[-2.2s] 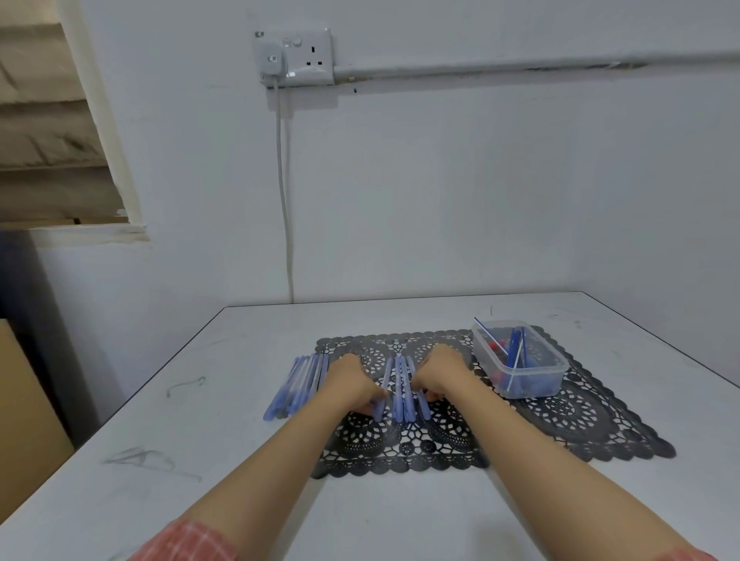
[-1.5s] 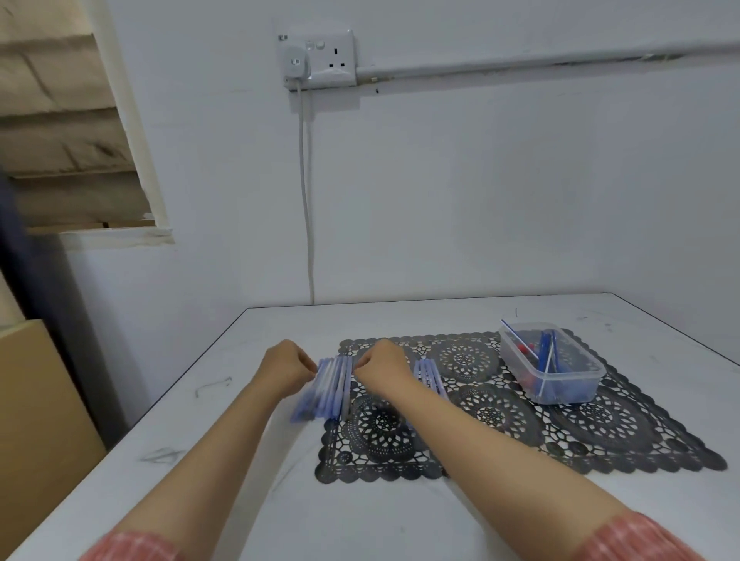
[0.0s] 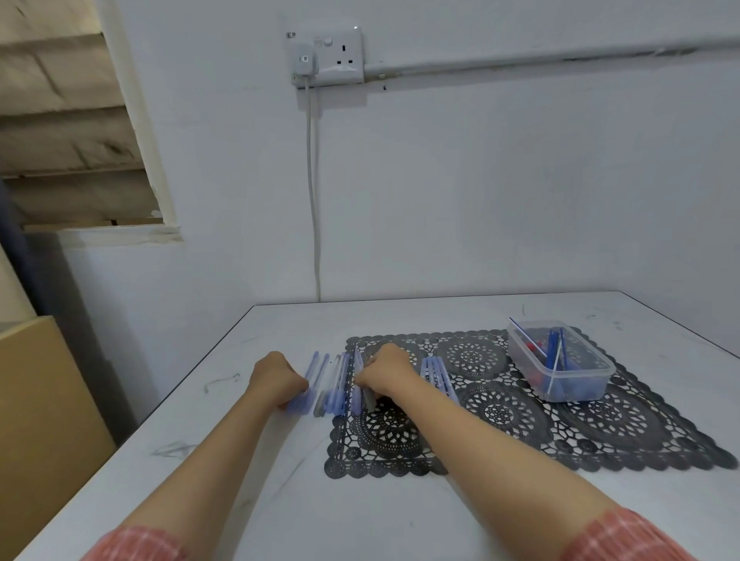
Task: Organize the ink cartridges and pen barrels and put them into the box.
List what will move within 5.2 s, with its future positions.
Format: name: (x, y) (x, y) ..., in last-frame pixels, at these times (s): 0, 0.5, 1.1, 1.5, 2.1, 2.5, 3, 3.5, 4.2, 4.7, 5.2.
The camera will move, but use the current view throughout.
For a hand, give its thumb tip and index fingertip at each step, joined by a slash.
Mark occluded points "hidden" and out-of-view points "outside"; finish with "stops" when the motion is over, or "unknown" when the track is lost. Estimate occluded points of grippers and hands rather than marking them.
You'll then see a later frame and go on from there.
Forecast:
blue pen: (305, 382) (377, 372) (424, 395) (413, 397) stops
grey-capped pen: (367, 383) (447, 365) (463, 392) stops
blue pen: (314, 385) (314, 385) (314, 385) (313, 384) (311, 383) (344, 357) (398, 394) stops
blue pen: (356, 382) (356, 382) (356, 382) (356, 382) (371, 385) (404, 352) (487, 383) (485, 389) (483, 395) stops
grey-capped pen: (327, 386) (327, 386) (327, 386) (327, 386) (327, 386) hidden hidden hidden (325, 387) (326, 387) (366, 371)
blue pen: hidden hidden hidden hidden (342, 383) hidden hidden hidden (340, 385) (352, 384) (457, 361)
left hand: (296, 392)/(296, 396) (368, 376)/(370, 382) (404, 394)/(405, 406) (325, 359)/(336, 353) (297, 396)/(298, 392) (339, 370)/(333, 378) (382, 413)/(384, 414) (350, 373)/(351, 377) (313, 407)/(315, 404) (316, 407)/(311, 401) (363, 384)/(360, 388)
right hand: (360, 382)/(361, 382) (442, 364)/(446, 363) (466, 385)/(466, 388) (404, 362)/(398, 358) (375, 387)/(372, 382) (387, 355)/(398, 350) (482, 378)/(481, 379) (424, 368)/(422, 359) (350, 381)/(351, 376) (358, 390)/(355, 387) (456, 356)/(459, 358)

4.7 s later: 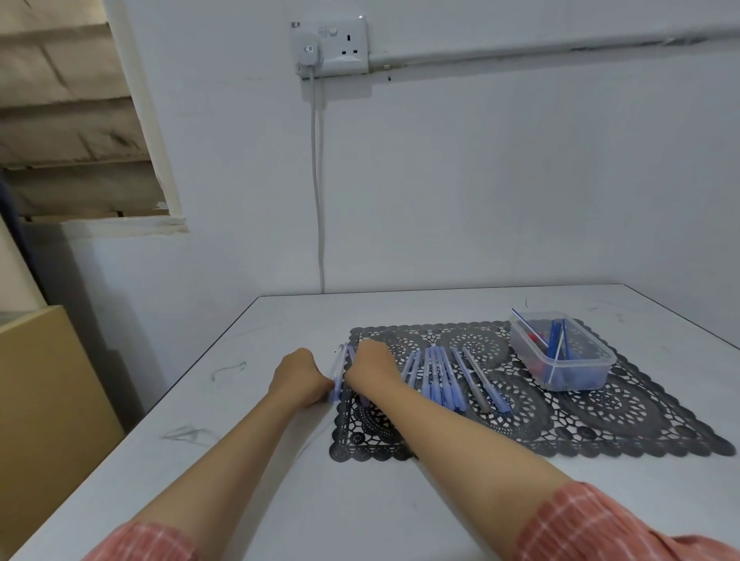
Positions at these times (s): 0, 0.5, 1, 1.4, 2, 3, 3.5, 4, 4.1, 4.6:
grey-capped pen: (331, 375) (370, 359) (395, 381) (399, 384) (399, 388) (399, 388) (399, 388) (399, 388) (399, 388) (405, 386)
blue pen: (356, 371) (459, 350) (501, 382) (486, 383) (485, 379) (485, 379) hidden hidden hidden hidden
blue pen: (339, 375) (339, 375) (339, 375) (339, 375) (339, 375) (378, 351) (478, 383) stops
left hand: (321, 395)/(316, 388) (366, 372)/(364, 376) (384, 399)/(381, 399) (394, 397)/(394, 401) (314, 356)/(326, 348) (308, 373)/(299, 356) (308, 374)/(299, 358) (306, 374)/(300, 376) (311, 370)/(306, 371) (429, 406)/(430, 349)
right hand: (362, 378)/(359, 375) (458, 345)/(461, 347) (506, 391)/(507, 389) (490, 378)/(487, 385) (419, 355)/(407, 349) (377, 354)/(377, 349) (478, 374)/(480, 378) (473, 376)/(473, 384) (475, 357)/(471, 368) (462, 419)/(459, 351)

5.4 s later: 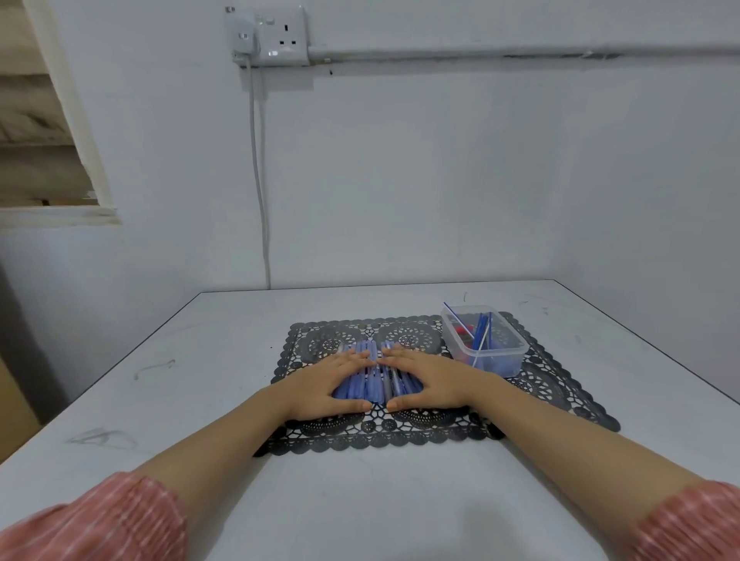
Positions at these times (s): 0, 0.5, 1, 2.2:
clear plastic box: (483, 341) (483, 341) (483, 341) (443, 342)
left hand: (371, 403)/(378, 358) (375, 396)/(376, 348) (345, 344)/(337, 318) (330, 374)/(313, 351)
right hand: (386, 404)/(376, 354) (384, 397)/(377, 348) (383, 356)/(380, 310) (454, 332)/(467, 325)

